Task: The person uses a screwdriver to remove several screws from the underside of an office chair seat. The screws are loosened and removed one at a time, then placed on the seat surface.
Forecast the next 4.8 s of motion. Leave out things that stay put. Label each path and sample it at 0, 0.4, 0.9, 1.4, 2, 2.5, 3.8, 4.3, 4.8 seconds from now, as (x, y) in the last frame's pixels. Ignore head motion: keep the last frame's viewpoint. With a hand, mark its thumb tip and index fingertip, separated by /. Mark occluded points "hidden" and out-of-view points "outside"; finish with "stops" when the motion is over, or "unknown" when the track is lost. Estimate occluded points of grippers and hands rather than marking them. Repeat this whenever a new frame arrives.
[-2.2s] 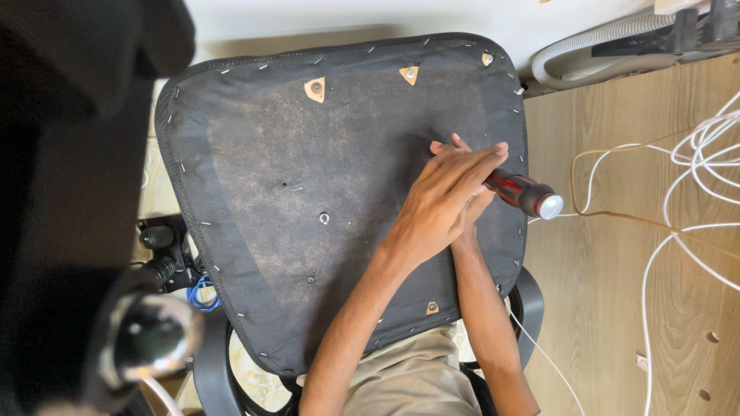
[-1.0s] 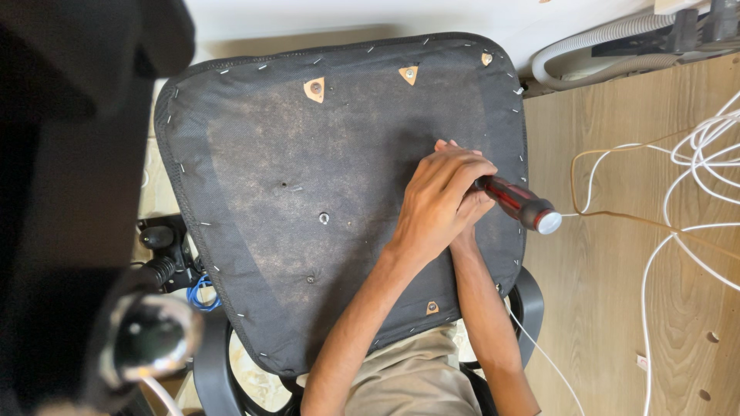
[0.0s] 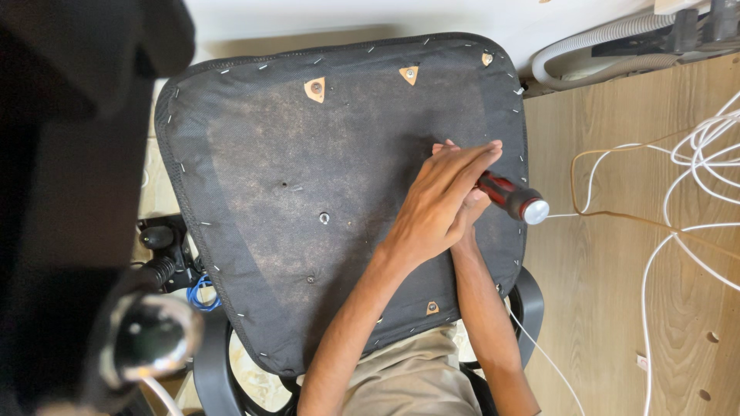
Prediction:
red and black screwdriver: (498, 190) (492, 187) (509, 190) (511, 200) (500, 199) (514, 194) (499, 204) (494, 199) (515, 193)
left hand: (476, 192)/(492, 151) (471, 185)/(473, 163) (478, 187)/(494, 159) (489, 204)/(502, 170) (484, 198)/(485, 169) (481, 189)/(492, 160) (466, 200)/(497, 162) (474, 190)/(484, 167) (480, 191)/(498, 159)
right hand: (447, 170)/(446, 151) (441, 168)/(444, 148) (450, 162)/(446, 148) (462, 170)/(442, 153) (439, 174)/(439, 152) (451, 166)/(443, 154) (462, 165)/(444, 148) (458, 171)/(437, 150) (462, 163)/(445, 148)

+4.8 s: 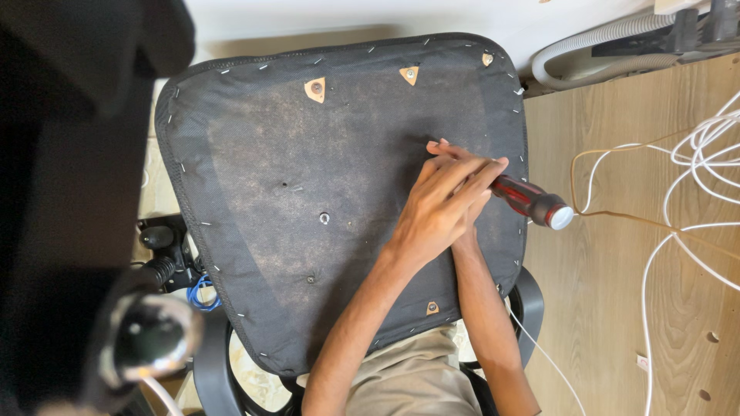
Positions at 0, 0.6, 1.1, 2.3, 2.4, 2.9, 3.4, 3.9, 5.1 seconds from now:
red and black screwdriver: (515, 193) (492, 189) (503, 187) (500, 182) (498, 183) (500, 186) (509, 188) (544, 156) (531, 134)
left hand: (480, 191)/(498, 159) (475, 194)/(486, 154) (475, 187)/(483, 164) (471, 185)/(488, 154) (472, 186)/(480, 159) (480, 191)/(475, 164) (484, 197)/(483, 160) (454, 182)/(451, 141) (405, 221)/(408, 216)
right hand: (462, 163)/(445, 148) (450, 176)/(443, 154) (458, 172)/(450, 154) (454, 173)/(452, 151) (444, 169)/(452, 147) (449, 172)/(450, 153) (452, 169)/(453, 158) (477, 155)/(470, 149) (461, 153)/(458, 150)

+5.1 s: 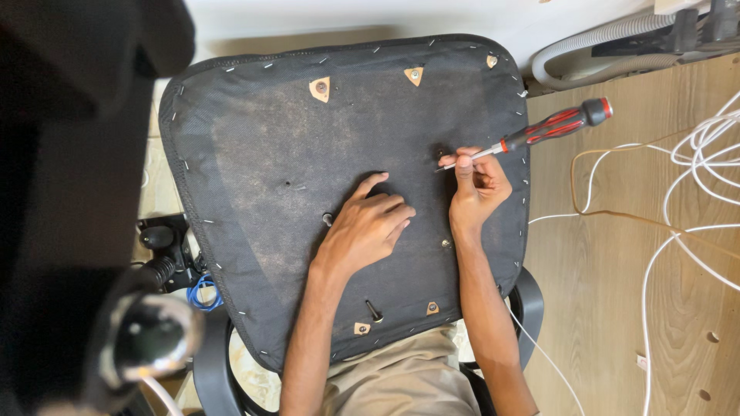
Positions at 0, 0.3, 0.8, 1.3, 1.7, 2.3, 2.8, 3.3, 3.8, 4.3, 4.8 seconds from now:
red and black screwdriver: (532, 135) (530, 134) (522, 141) (498, 210) (479, 230) (473, 238) (475, 245) (475, 246) (477, 246) (482, 249) (477, 252)
black office chair seat: (348, 191) (350, 191) (349, 190) (333, 183) (328, 174) stops
left hand: (406, 221)/(409, 217) (395, 231)/(400, 224) (416, 225)/(423, 217) (416, 214)/(430, 193) (425, 216)/(442, 191) (451, 226)/(463, 203) (458, 242)/(479, 204) (466, 251)/(464, 228) (462, 247)/(479, 218) (469, 254)/(473, 226) (462, 247)/(457, 232)
right hand: (462, 153)/(459, 151) (461, 156)/(458, 152) (451, 166)/(449, 164) (445, 209)/(449, 206) (440, 224)/(445, 220) (451, 222)/(452, 224) (439, 230)/(449, 230) (437, 243)/(444, 226) (445, 246)/(453, 223) (438, 229)/(449, 217) (443, 232)/(444, 217)

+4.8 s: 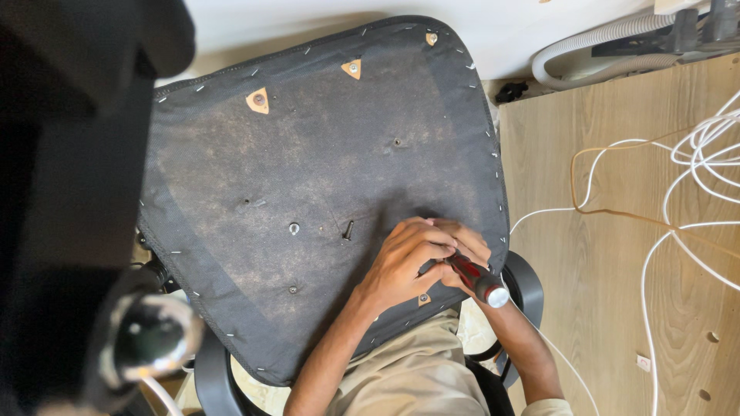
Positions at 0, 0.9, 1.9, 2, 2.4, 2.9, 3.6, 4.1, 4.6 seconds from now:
red and black screwdriver: (466, 270) (464, 269) (474, 282) (476, 279) (467, 278) (468, 276) (468, 284) (465, 281) (481, 281)
left hand: (450, 266)/(444, 253) (444, 262)/(447, 248) (444, 256)/(450, 251) (444, 253)/(447, 252) (445, 258)/(447, 245) (449, 275)/(451, 254) (453, 277)/(458, 257) (452, 275)/(459, 256) (450, 273)/(470, 252)
right hand: (432, 249)/(433, 232) (436, 247)/(438, 238) (429, 244)/(431, 234) (430, 239)/(436, 232) (432, 242)/(436, 235) (426, 244)/(428, 229) (435, 264)/(439, 252) (427, 273)/(436, 249) (428, 255)/(439, 243)

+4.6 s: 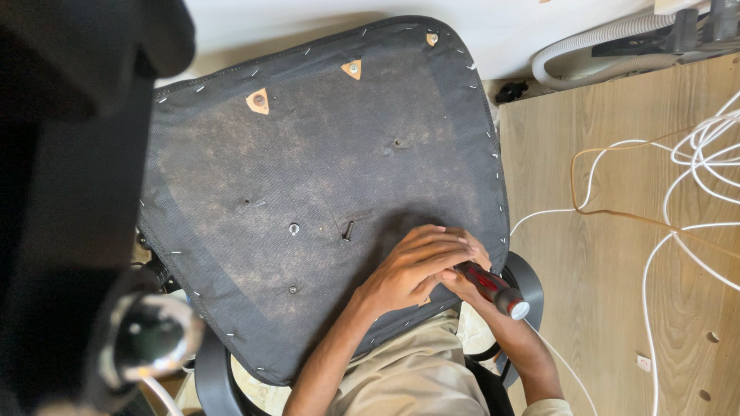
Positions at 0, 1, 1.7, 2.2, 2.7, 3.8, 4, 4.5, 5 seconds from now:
red and black screwdriver: (481, 281) (477, 282) (457, 287) (469, 284) (481, 291) (487, 277) (489, 281) (484, 287) (466, 290)
left hand: (450, 273)/(470, 253) (453, 278)/(461, 254) (447, 282)/(439, 261) (447, 268)/(465, 255) (461, 282)/(476, 262) (460, 281)/(474, 250) (465, 281)/(474, 252) (461, 292)/(466, 260) (455, 286)/(455, 263)
right hand: (429, 255)/(440, 243) (437, 251)/(447, 248) (429, 256)/(433, 244) (430, 265)/(435, 243) (436, 255)/(443, 240) (433, 266)/(444, 248) (438, 258)/(448, 244) (441, 253)/(445, 253) (436, 275)/(438, 261)

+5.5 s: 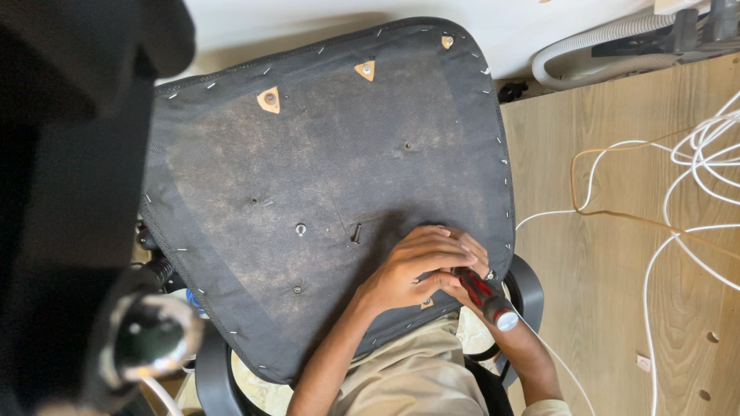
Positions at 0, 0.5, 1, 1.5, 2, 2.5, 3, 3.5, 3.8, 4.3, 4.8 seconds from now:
red and black screwdriver: (475, 288) (483, 285) (468, 287) (470, 287) (471, 287) (459, 288) (468, 288) (468, 292) (474, 292) (472, 291) (462, 294)
left hand: (455, 281)/(465, 261) (461, 283)/(473, 258) (458, 284)/(450, 262) (455, 282)/(455, 261) (459, 290)/(467, 256) (453, 287)/(451, 260) (455, 280)/(466, 262) (457, 293)/(464, 262) (457, 285)/(467, 263) (458, 291)/(461, 260) (450, 288)/(449, 266)
right hand: (432, 262)/(438, 246) (440, 249)/(444, 247) (435, 248)/(439, 241) (436, 254)/(439, 246) (437, 259)/(439, 254) (434, 260)/(435, 245) (430, 272)/(433, 248) (431, 256)/(431, 245) (433, 260)/(433, 248) (440, 251)/(442, 241) (438, 247)/(437, 241)

